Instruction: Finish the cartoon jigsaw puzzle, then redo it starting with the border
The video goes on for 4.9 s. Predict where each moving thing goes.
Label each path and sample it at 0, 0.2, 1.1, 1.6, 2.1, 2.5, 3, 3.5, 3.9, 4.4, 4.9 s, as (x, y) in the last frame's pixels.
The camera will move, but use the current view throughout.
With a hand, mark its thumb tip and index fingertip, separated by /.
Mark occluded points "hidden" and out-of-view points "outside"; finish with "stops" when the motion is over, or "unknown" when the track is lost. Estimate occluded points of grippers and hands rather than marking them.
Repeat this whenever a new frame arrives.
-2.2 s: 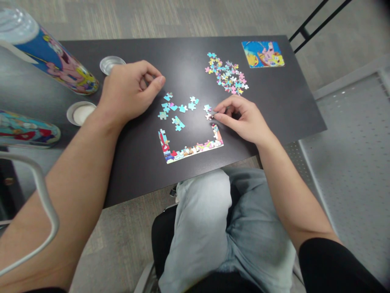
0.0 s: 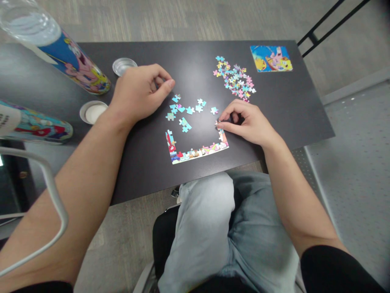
mint green puzzle piece: (183, 122) (183, 122) (181, 117) (179, 114) (179, 114) (179, 114) (179, 114) (179, 114) (186, 123) stops
aqua edge puzzle piece: (186, 128) (186, 128) (186, 128) (196, 126) stops
left hand: (171, 87)/(170, 86) (175, 89)/(173, 89) (179, 111)/(180, 96) (174, 98)/(173, 93) (170, 94)/(174, 95) (171, 95)/(176, 98) (172, 114)/(166, 110) (173, 123)/(171, 117) (188, 125)/(184, 119) (185, 118)/(185, 115) (176, 119)/(172, 116)
right hand: (216, 127)/(220, 124) (218, 120)/(221, 119) (205, 115)/(207, 112) (197, 125)/(196, 121) (208, 114)/(209, 109) (207, 109)/(207, 106) (208, 105)/(208, 103) stops

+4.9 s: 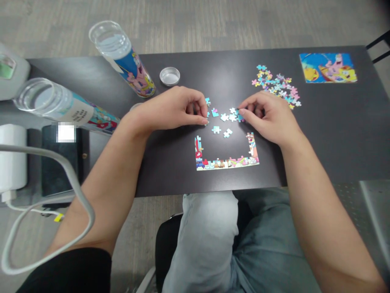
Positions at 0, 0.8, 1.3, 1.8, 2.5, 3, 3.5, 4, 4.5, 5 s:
light blue edge puzzle piece: (233, 112) (233, 112) (233, 112) (233, 112) (238, 107) (240, 105) (232, 112) (201, 134) stops
pale green corner puzzle piece: (207, 121) (198, 136) stops
left hand: (207, 124)/(203, 121) (201, 138)/(197, 131) (199, 138)/(193, 130) (208, 107)/(198, 103) (209, 108)/(201, 99) (209, 105)/(201, 99) (204, 104)/(201, 97) stops
right hand: (242, 114)/(239, 112) (240, 112)/(240, 113) (240, 113)/(240, 112) (239, 113)/(237, 113) (244, 106)/(239, 106) (239, 109)/(238, 105) (230, 115)/(230, 113) (206, 132)/(202, 133) (206, 132)/(202, 131) (202, 135)/(201, 135)

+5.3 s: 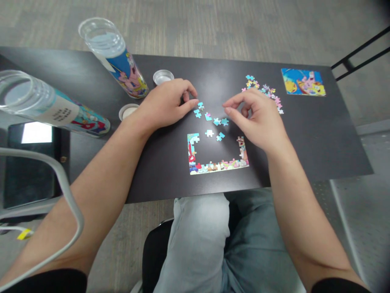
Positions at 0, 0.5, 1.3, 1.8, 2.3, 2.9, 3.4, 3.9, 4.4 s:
blue puzzle piece: (240, 117) (240, 117) (237, 117) (227, 118) (226, 128) stops
blue and pink corner puzzle piece: (208, 116) (208, 116) (210, 113) (208, 114) (208, 115) (221, 115) (243, 126) (241, 132) hidden
left hand: (197, 106)/(195, 101) (203, 110)/(200, 101) (208, 117)/(208, 114) (206, 116)/(205, 113) (208, 117)/(202, 114) (227, 124)/(212, 111) (221, 105)/(206, 101) (222, 100)/(200, 98) (222, 99)/(199, 99)
right hand: (226, 111)/(220, 112) (242, 108)/(234, 106) (239, 121)/(232, 116) (230, 122)/(222, 117) (227, 133)/(228, 128) (215, 122)/(217, 115) (236, 130)/(242, 125) (233, 137)/(243, 132) (227, 134)/(232, 126)

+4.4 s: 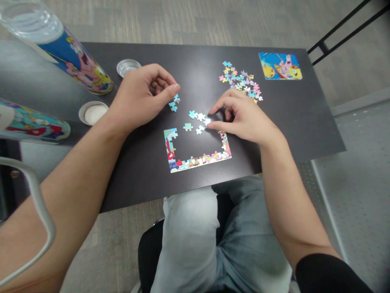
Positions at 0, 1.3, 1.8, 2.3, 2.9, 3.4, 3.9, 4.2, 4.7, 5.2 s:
blue puzzle piece: (207, 121) (215, 125) stops
mint green puzzle piece: (188, 127) (188, 127) (188, 127) (188, 128) (188, 129) (178, 112) stops
aqua edge puzzle piece: (200, 129) (200, 129) (200, 129) (200, 127) (202, 121) (190, 118) (189, 120) (189, 124) (182, 131) (180, 132)
left hand: (194, 89)/(173, 92) (192, 93)/(172, 92) (191, 98)/(174, 94) (192, 129)/(185, 106) (191, 133)/(186, 102) (183, 109)/(178, 96) stops
right hand: (208, 127)/(211, 118) (215, 127)/(217, 121) (212, 122)/(216, 118) (202, 129)/(202, 120) (203, 121)/(203, 115) (195, 120)/(189, 119) (192, 123)/(189, 121) (187, 128)/(190, 123) (178, 136)/(181, 132) (179, 136)/(179, 133)

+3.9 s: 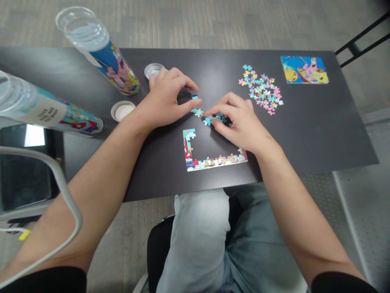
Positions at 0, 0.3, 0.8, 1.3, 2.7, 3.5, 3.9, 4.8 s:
blue edge puzzle piece: (195, 98) (195, 98) (195, 98) (195, 98) (199, 102) (207, 109) (207, 129) (204, 132)
aqua edge puzzle piece: (207, 120) (206, 125) (199, 131) stops
left hand: (201, 109)/(198, 97) (203, 105)/(197, 97) (203, 107)/(199, 98) (204, 108)/(200, 97) (199, 106)/(196, 103) (209, 112)/(202, 107) (212, 129)/(206, 127) (201, 136)/(193, 129)
right hand: (209, 123)/(206, 121) (203, 129)/(206, 124) (195, 136)/(198, 131) (196, 136)/(196, 132) (224, 115)/(217, 112) (222, 114)/(219, 110) (217, 115)/(218, 111) (202, 139)/(204, 132)

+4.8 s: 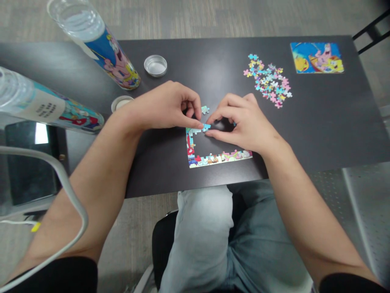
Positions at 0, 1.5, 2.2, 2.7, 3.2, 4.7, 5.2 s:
teal edge puzzle piece: (196, 103) (196, 103) (196, 103) (196, 101) (197, 100) (210, 108) (206, 109)
mint green puzzle piece: (205, 110) (205, 110) (205, 110) (205, 110) (205, 110) (215, 112) (216, 115)
left hand: (203, 131)/(195, 124) (202, 129)/(194, 123) (197, 102)/(188, 93) (198, 109)/(194, 101) (199, 110)/(196, 101) (215, 107)/(208, 104) (207, 115)/(203, 108)
right hand: (204, 134)/(207, 127) (211, 130)/(207, 125) (229, 112)/(226, 107) (230, 110)/(229, 107) (227, 115)/(227, 109) (225, 112)/(223, 107) (225, 112)/(223, 107)

